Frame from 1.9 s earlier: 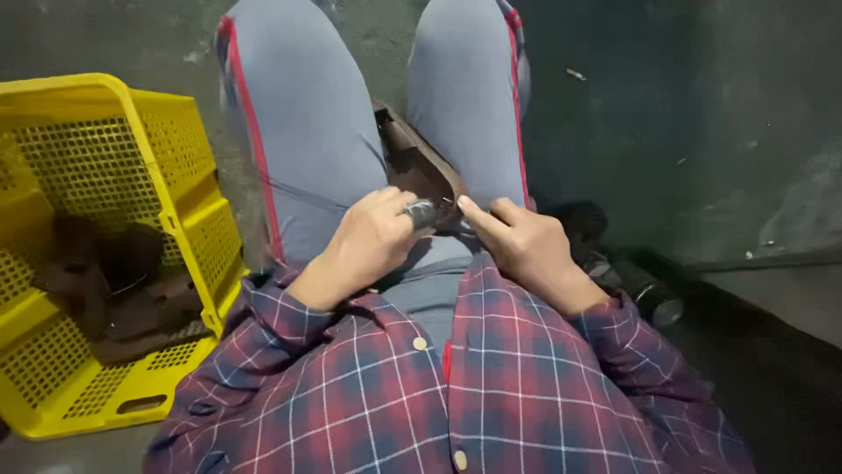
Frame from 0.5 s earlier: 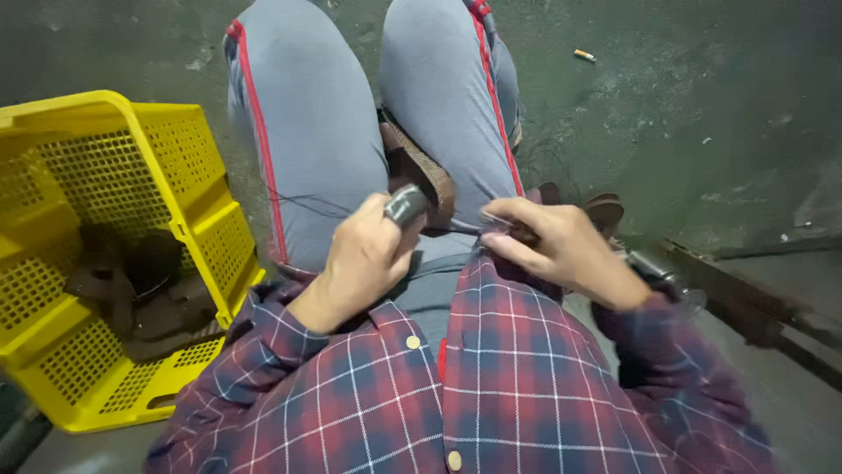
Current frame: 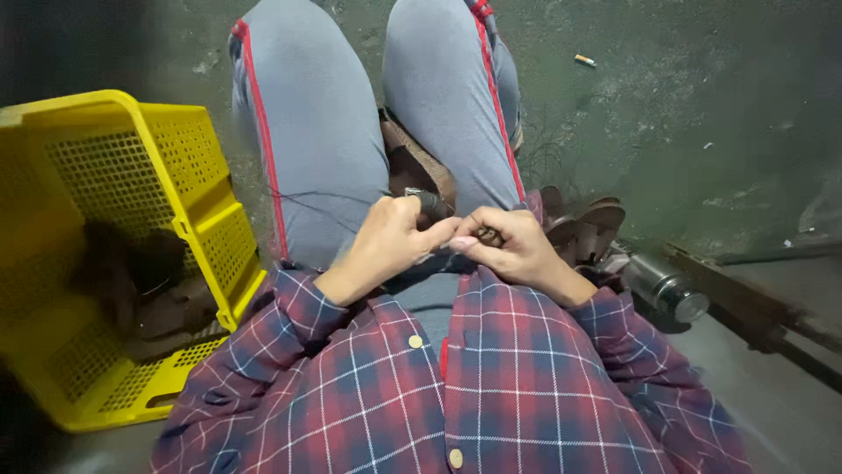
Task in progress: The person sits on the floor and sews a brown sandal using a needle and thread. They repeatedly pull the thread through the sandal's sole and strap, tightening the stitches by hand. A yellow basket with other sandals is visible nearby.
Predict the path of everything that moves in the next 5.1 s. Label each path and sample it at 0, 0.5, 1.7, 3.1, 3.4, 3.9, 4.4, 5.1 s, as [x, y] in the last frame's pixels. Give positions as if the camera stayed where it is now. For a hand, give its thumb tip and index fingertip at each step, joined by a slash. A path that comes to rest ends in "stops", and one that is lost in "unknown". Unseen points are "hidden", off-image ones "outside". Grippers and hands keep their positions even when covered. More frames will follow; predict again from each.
wooden-handled sewing awl: [487, 236] [499, 228] [484, 223] [486, 202] [481, 201] [498, 204] [515, 202] [539, 199]
black sewing thread: [335, 198] [338, 191] [336, 199] [526, 215] [489, 189] [509, 187] [410, 208] [411, 206]
left hand: [445, 220]/[432, 230] [460, 224]/[420, 243] [452, 222]/[447, 236] [421, 215]/[424, 211] [385, 75]/[382, 112] [443, 176]/[442, 188] [97, 176]/[76, 186] [426, 223]/[431, 215]
right hand: [458, 242]/[459, 241] [480, 235]/[479, 215] [462, 235]/[457, 233] [466, 212]/[470, 208] [449, 214]/[457, 225] [466, 224]/[466, 222] [498, 224]/[475, 193] [523, 210]/[513, 168]

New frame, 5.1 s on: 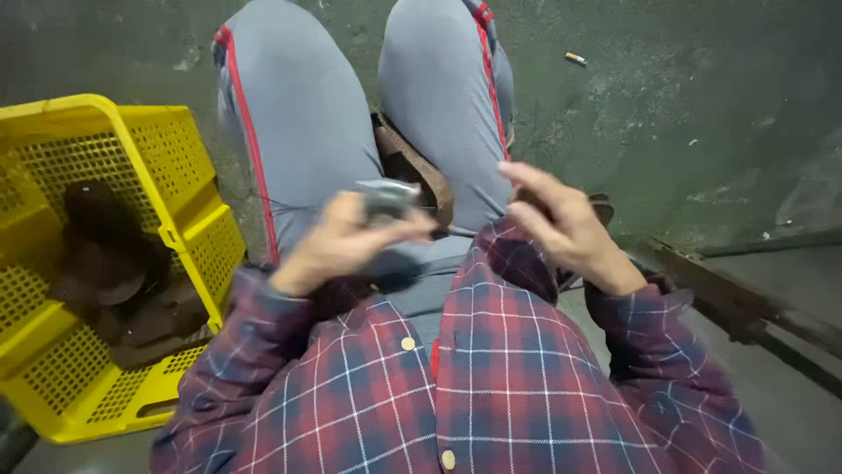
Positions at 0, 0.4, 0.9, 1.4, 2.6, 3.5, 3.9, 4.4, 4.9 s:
brown sandal: [413, 169] [413, 169] [406, 156] [397, 150] [398, 160] [406, 155] stops
wooden-handled sewing awl: [526, 200] hidden hidden hidden [432, 211] [470, 224] [487, 230] [467, 241] [471, 227]
black sewing thread: [399, 207] [399, 206] [310, 212] [309, 213] [301, 218] [311, 213] [325, 207] [328, 205] [320, 202]
left hand: [414, 226]/[419, 218] [135, 168]/[125, 163] [448, 226]/[438, 172] [449, 228]/[440, 179] [401, 241]/[391, 238] [423, 211]/[419, 210] [408, 234]/[397, 229] [428, 220]/[424, 237] [404, 210]/[408, 224]
right hand: [510, 211]/[500, 169] [482, 227]/[453, 199] [485, 228]/[455, 204] [494, 227]/[454, 204] [461, 226]/[439, 212] [507, 247]/[468, 213] [466, 244]/[458, 220] [451, 248]/[443, 228] [508, 231]/[488, 220]

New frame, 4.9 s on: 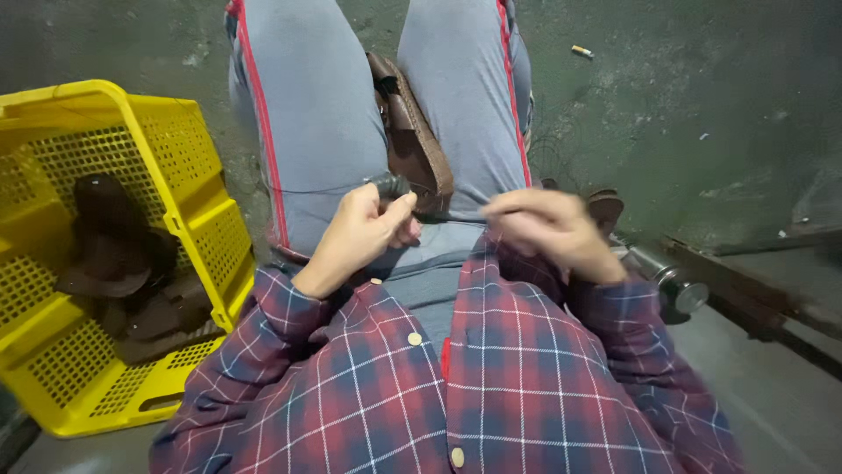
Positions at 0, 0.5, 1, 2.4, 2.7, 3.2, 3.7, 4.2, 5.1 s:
wooden-handled sewing awl: [481, 215] [486, 199] [476, 196] hidden hidden hidden [436, 194] [475, 199] [483, 201]
black sewing thread: [329, 190] [323, 177] [299, 141] [339, 175] [327, 186] [324, 189] [353, 184] [317, 203] [316, 208]
left hand: [414, 200]/[417, 213] [406, 205]/[406, 200] [389, 67]/[385, 96] [396, 210]/[409, 178] [445, 218]/[435, 159] [441, 214]/[433, 154] [201, 222]/[187, 211] [404, 217]/[399, 227] [424, 210]/[420, 202]
right hand: [519, 220]/[499, 209] [479, 200]/[480, 180] [447, 209]/[455, 213] [488, 219]/[451, 193] [495, 214]/[454, 192] [475, 202]/[445, 194] [464, 202]/[444, 190] [468, 205]/[447, 198] [479, 210]/[445, 195]

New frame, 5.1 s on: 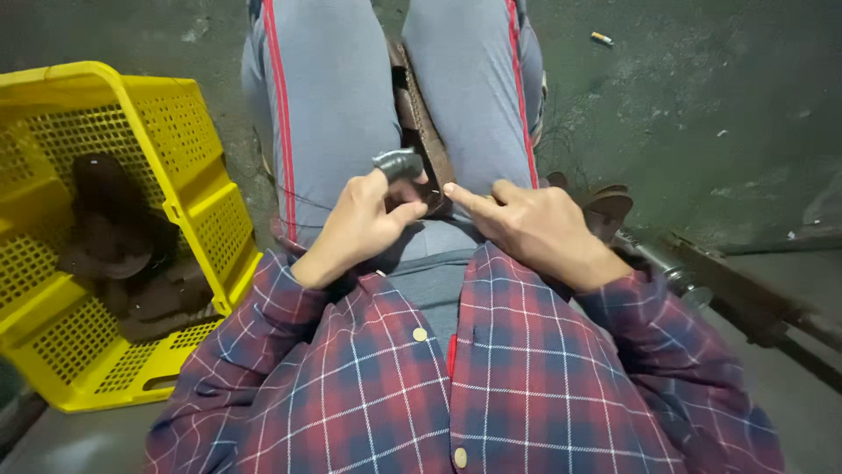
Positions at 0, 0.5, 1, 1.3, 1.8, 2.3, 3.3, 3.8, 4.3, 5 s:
wooden-handled sewing awl: [489, 200] [528, 231] [479, 231] [455, 211] [743, 157] [479, 188] [517, 166] hidden hidden hidden
black sewing thread: [316, 201] [327, 191] [331, 191] [326, 189] [311, 187] hidden hidden hidden hidden [305, 171]
left hand: [428, 206]/[424, 198] [420, 196]/[412, 196] [439, 211]/[432, 215] [425, 195]/[426, 208] [412, 187]/[417, 178] [421, 196]/[425, 187] [456, 181]/[442, 196] [204, 179]/[177, 158] [433, 213]/[420, 148] [447, 206]/[435, 153]
right hand: [485, 209]/[451, 193] [509, 242]/[496, 212] [459, 242]/[455, 224] [469, 224]/[462, 211] [772, 139]/[768, 135] [460, 197]/[464, 189] [480, 188]/[480, 186] [488, 205]/[458, 152] [479, 209]/[447, 184] [497, 212]/[456, 187]

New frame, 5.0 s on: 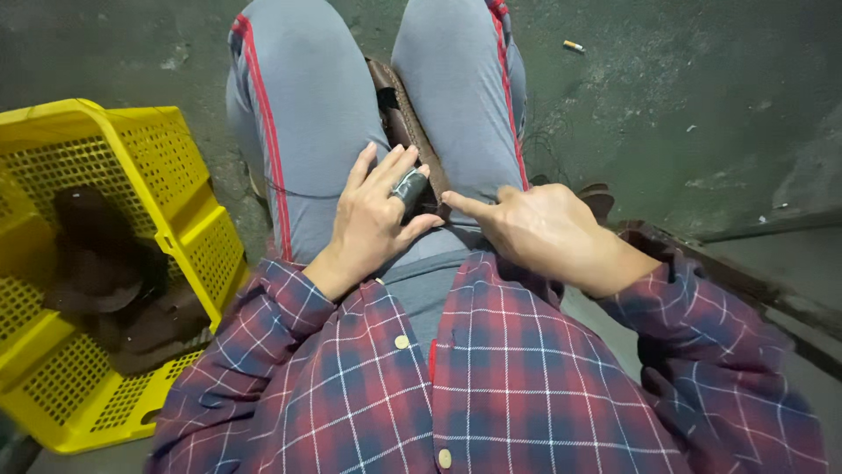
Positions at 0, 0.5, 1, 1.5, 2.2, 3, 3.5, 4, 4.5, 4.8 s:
wooden-handled sewing awl: hidden hidden [430, 204] [431, 207] [506, 223] [449, 224] [715, 114] [469, 196] [482, 186] [478, 187]
black sewing thread: [303, 195] [309, 197] [312, 208] [316, 221] [327, 211] [315, 207] [467, 184] [455, 104] [445, 79] [445, 82]
left hand: [442, 219]/[427, 170] [443, 218]/[424, 169] [414, 249]/[413, 240] [422, 224]/[416, 218] [411, 236]/[403, 230] [413, 213]/[410, 234] [395, 204]/[398, 207] [414, 215]/[415, 193] [416, 35]/[424, 60] [404, 25]/[414, 44]
right hand: [491, 222]/[449, 201] [465, 209]/[441, 203] [463, 214]/[437, 206] [472, 215]/[440, 207] [482, 239]/[471, 212] [466, 241]/[459, 223] [732, 89]/[704, 67] [453, 209]/[454, 199] [448, 202]/[446, 206] [447, 206]/[443, 207]

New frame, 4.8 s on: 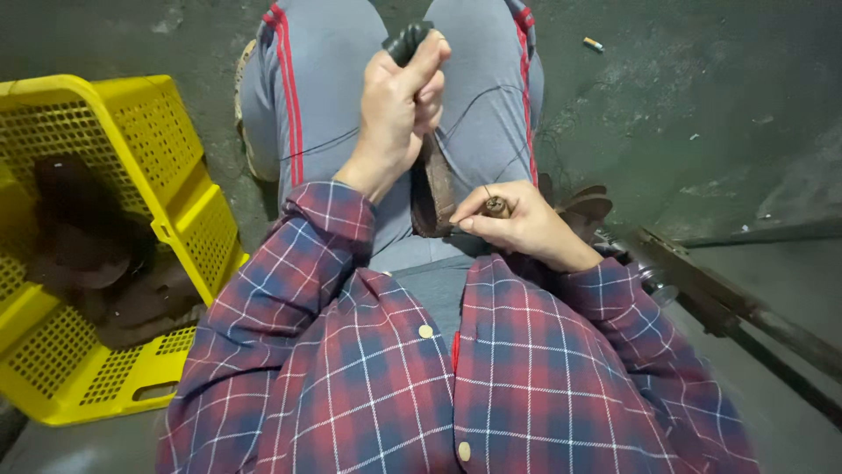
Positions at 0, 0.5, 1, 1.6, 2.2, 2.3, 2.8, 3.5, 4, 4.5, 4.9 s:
brown sandal: [433, 182] [433, 182] [433, 182] [425, 161] [409, 139] [411, 140] [425, 160] [437, 139] [441, 140] [444, 131] [444, 131]
wooden-handled sewing awl: [495, 207] hidden hidden [459, 219] hidden hidden hidden [454, 243] [453, 230] hidden hidden
black sewing thread: [474, 100] [361, 179] [313, 207] [314, 201] [318, 193] [319, 193] [305, 223] hidden hidden hidden hidden
left hand: [438, 39]/[445, 58] [327, 229]/[326, 214] [438, 243]/[414, 193] [453, 236]/[437, 179] [457, 235]/[436, 175] [456, 234]/[436, 174] [456, 257]/[450, 209] [424, 244]/[405, 252] [442, 269]/[448, 261] [439, 243]/[443, 226] [442, 220]/[436, 215]
right hand: [461, 223]/[458, 223] [492, 228]/[468, 189] [491, 234]/[458, 209] [496, 230]/[459, 217] [488, 217]/[455, 212] [480, 216]/[455, 213] [488, 257]/[463, 246] [483, 254]/[466, 248] [482, 243]/[465, 237] [497, 249]/[466, 236] [552, 273]/[517, 237]

